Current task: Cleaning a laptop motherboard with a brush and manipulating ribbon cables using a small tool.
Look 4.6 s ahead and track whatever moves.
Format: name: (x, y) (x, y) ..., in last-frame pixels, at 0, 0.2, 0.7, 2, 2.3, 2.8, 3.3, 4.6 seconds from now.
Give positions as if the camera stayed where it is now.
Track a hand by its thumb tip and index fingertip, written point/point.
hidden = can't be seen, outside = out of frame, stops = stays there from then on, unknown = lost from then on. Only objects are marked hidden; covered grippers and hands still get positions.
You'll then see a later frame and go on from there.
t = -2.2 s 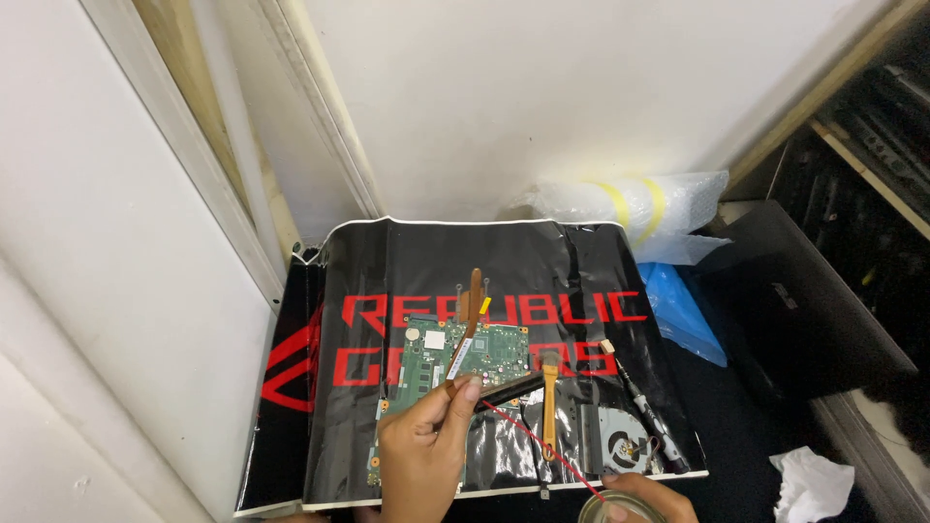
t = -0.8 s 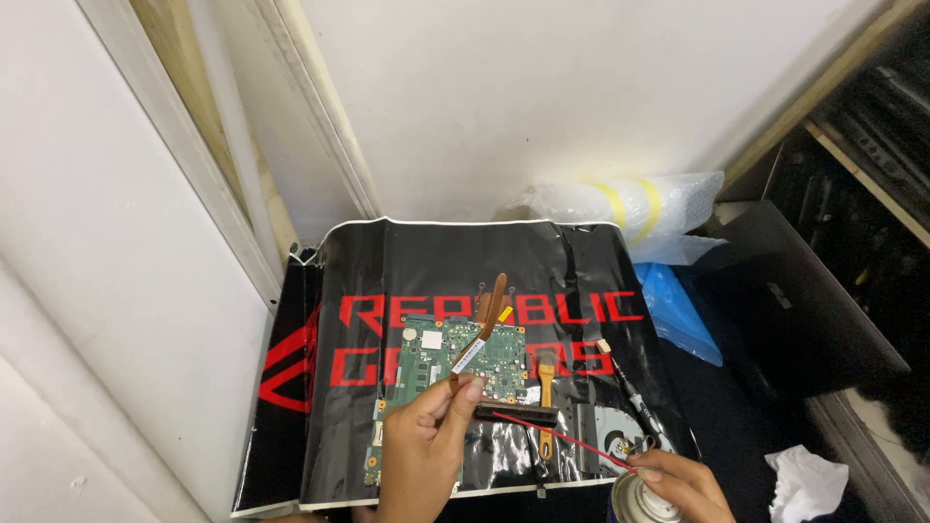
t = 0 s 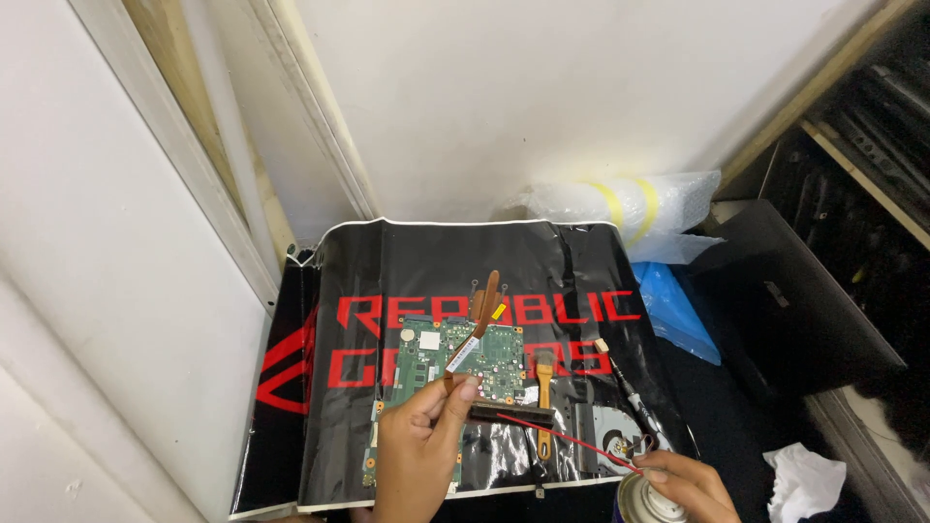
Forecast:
copper heat pipe heatsink with black fins: (461, 357) (461, 356) (452, 353) (447, 351) (443, 350) (443, 348) (437, 347) (423, 345)
aerosol spray can with red straw: (647, 506) (650, 506) (654, 506) (669, 507) (672, 509) (683, 515) outside (803, 447)
left hand: (471, 390)/(480, 387) (470, 391)/(480, 386) (462, 388)/(471, 383) (460, 386)/(469, 377) (456, 384)/(466, 378) (456, 385)/(465, 378) (453, 383)/(460, 377) (438, 373)/(455, 379)
right hand: (647, 497)/(644, 481) (649, 497)/(654, 479) (646, 502)/(655, 480) (683, 481)/(664, 472) (673, 501)/(673, 479) outside/(686, 479) (743, 496)/(697, 475) (797, 435)/(875, 434)

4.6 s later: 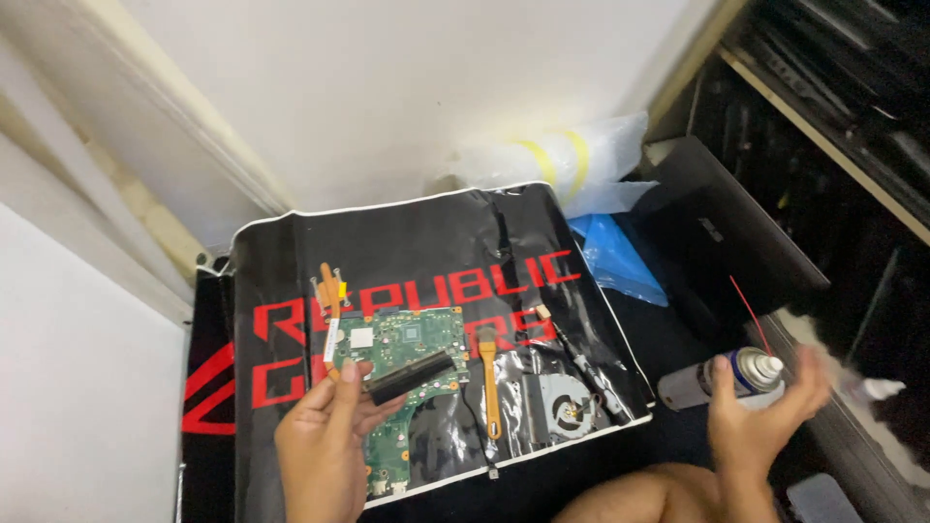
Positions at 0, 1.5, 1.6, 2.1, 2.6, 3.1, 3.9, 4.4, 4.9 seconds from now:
copper heat pipe heatsink with black fins: (330, 346) (328, 362) (328, 361) (336, 366) (333, 374) (334, 384) (370, 403) (369, 407) (329, 363)
aerosol spray can with red straw: (716, 379) (675, 386) stops
yellow-handled brush: (490, 382) (443, 425) (469, 396) (464, 425) (452, 462) (538, 425) (475, 432) (576, 381) (583, 377)
left hand: (349, 372)/(373, 373) (358, 386)/(371, 373) (360, 385)/(373, 373) (367, 389)/(374, 374) (364, 394)/(374, 379) (356, 395)/(362, 373) (384, 412)/(377, 388) (382, 415)/(379, 391) (349, 397)/(367, 382)
right hand: (719, 364)/(784, 352) (460, 434)/(454, 409) (467, 423)/(470, 397) (470, 434)/(468, 413) (463, 468)/(453, 451) (557, 462)/(545, 436) (507, 451)/(492, 420) (590, 399)/(582, 374) (595, 406)/(588, 374)

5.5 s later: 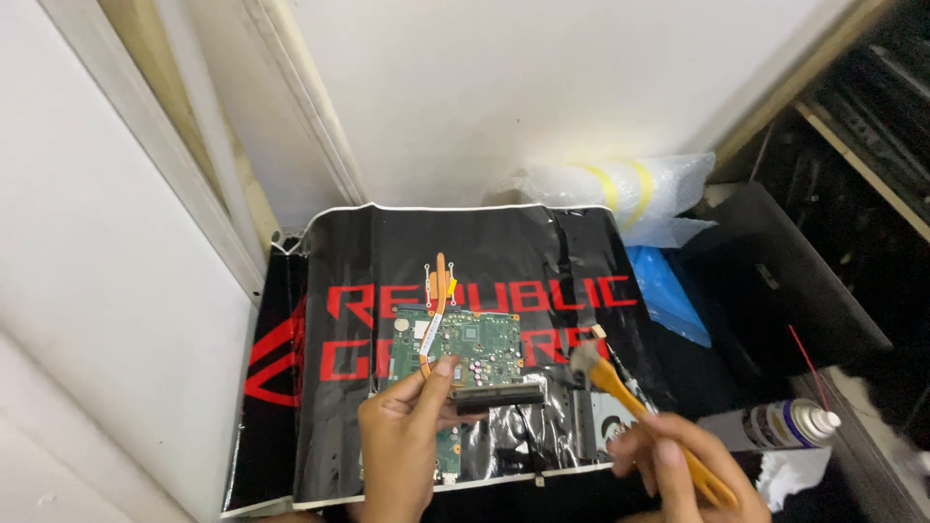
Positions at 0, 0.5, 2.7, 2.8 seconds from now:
copper heat pipe heatsink with black fins: (430, 337) (436, 353) (493, 359) (490, 359)
yellow-handled brush: (647, 418) (590, 429) (539, 474) (473, 522)
left hand: (444, 368)/(462, 363) (450, 370)/(473, 378) (501, 391)/(530, 387) (499, 395)/(528, 389)
right hand: (654, 452)/(639, 422) (602, 461)/(597, 432) (550, 510)/(529, 499) (561, 514)/(548, 487)

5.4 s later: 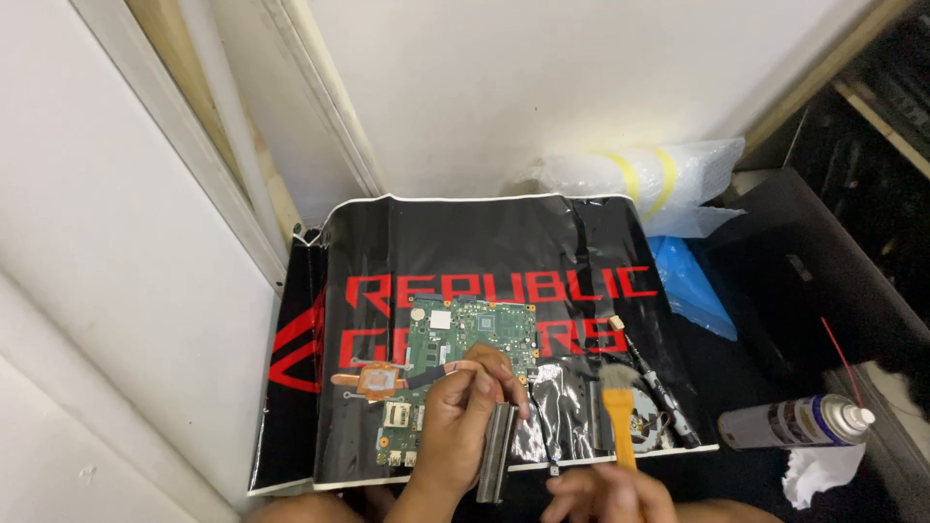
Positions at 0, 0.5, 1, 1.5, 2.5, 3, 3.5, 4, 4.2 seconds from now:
copper heat pipe heatsink with black fins: (440, 372) (446, 371) (478, 376) (483, 370) (476, 394) (455, 381) (456, 393) (457, 393) (465, 412)
yellow-handled brush: (623, 443) (548, 439) (628, 444) (670, 429) (570, 485) (570, 473) (584, 459) (612, 442) (612, 440)
left hand: (496, 375)/(508, 386) (485, 378)/(511, 371) (473, 376)/(496, 363) (475, 370)/(503, 362) (523, 403)/(542, 420) (500, 388)/(518, 407) (503, 396)/(515, 413) (504, 397)/(515, 413) (520, 407)/(536, 389)
right hand: (602, 484)/(576, 475) (519, 473)/(525, 461) (600, 502)/(581, 494) (621, 468)/(611, 450) (562, 483)/(544, 453) (600, 507)/(584, 475) (605, 485)/(586, 448) (624, 478)/(598, 438) (621, 468)/(601, 432)

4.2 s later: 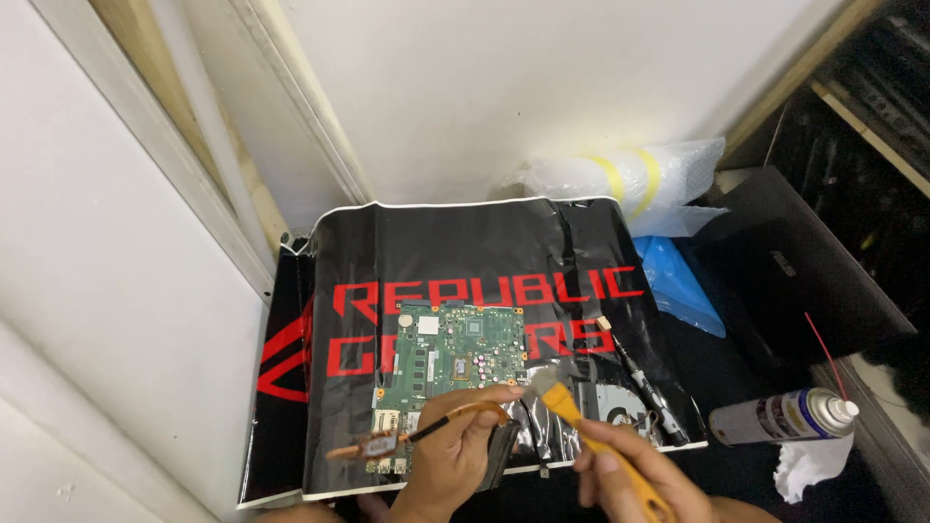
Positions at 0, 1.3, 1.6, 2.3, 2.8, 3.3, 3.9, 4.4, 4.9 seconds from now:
copper heat pipe heatsink with black fins: (448, 417) (452, 356) (449, 359) (448, 358) (449, 344) (406, 351) (389, 362) (398, 361) (406, 364)
yellow-handled brush: (596, 440) (567, 466) (557, 510) (572, 491) (547, 496) (546, 487) (540, 465) (542, 445) (530, 445)
left hand: (501, 410)/(518, 391) (473, 368)/(500, 385) (476, 369)/(502, 389) (478, 369)/(504, 392) (471, 352)/(494, 372) (433, 349)/(468, 359) (413, 358)/(443, 357) (420, 357)/(453, 361) (438, 362)/(465, 370)
right hand: (605, 468)/(585, 433) (581, 502)/(553, 483) (587, 511)/(561, 502) (600, 509)/(574, 507) (582, 507)/(557, 502) (550, 521)/(540, 501) (543, 500)/(532, 480) (534, 477)/(518, 464) (536, 475)/(511, 452)

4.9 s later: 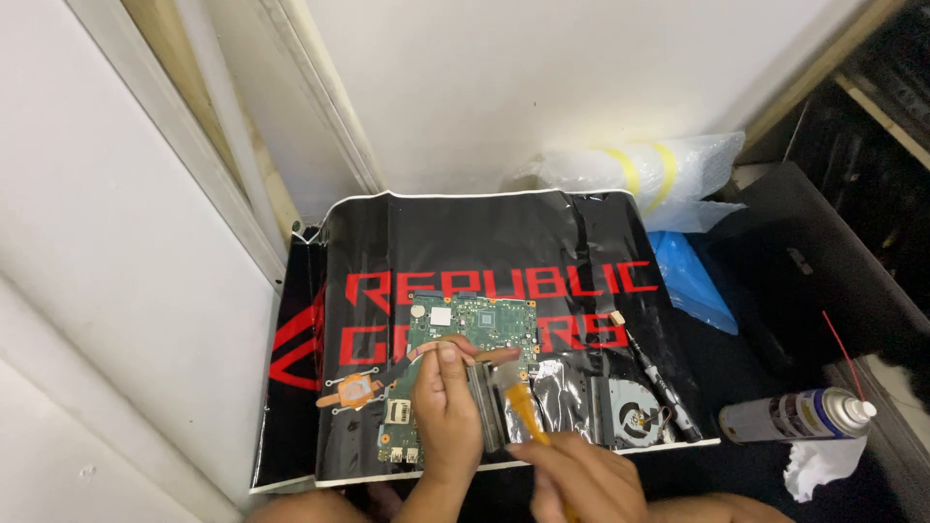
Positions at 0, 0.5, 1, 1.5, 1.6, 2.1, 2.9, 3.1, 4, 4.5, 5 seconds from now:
copper heat pipe heatsink with black fins: (416, 353) (425, 354) (461, 354) (492, 367) (487, 361) (465, 319) (486, 325) (486, 323) (492, 326) (504, 338) (505, 334)
yellow-handled brush: (539, 436) (542, 434) (541, 468) (573, 433) (590, 430) (527, 468) (560, 458) (574, 458) (592, 450) (581, 437) (598, 422)
left hand: (447, 352)/(474, 360) (459, 358)/(487, 370) (490, 366)/(525, 385) (511, 374)/(516, 389) (502, 370)/(512, 385) (480, 360)/(493, 367) (489, 371)/(501, 377) (489, 375)/(501, 372) (491, 376)/(502, 377) (496, 378)/(507, 376) (496, 379)/(508, 373)
right hand: (544, 466)/(520, 443) (552, 466)/(530, 447) (512, 483)/(510, 465) (554, 447)/(556, 420) (558, 453)/(571, 419) (542, 482)/(528, 464) (564, 470)/(537, 441) (581, 473)/(550, 442) (595, 467)/(561, 439) (602, 446)/(574, 412) (597, 441)/(581, 407)

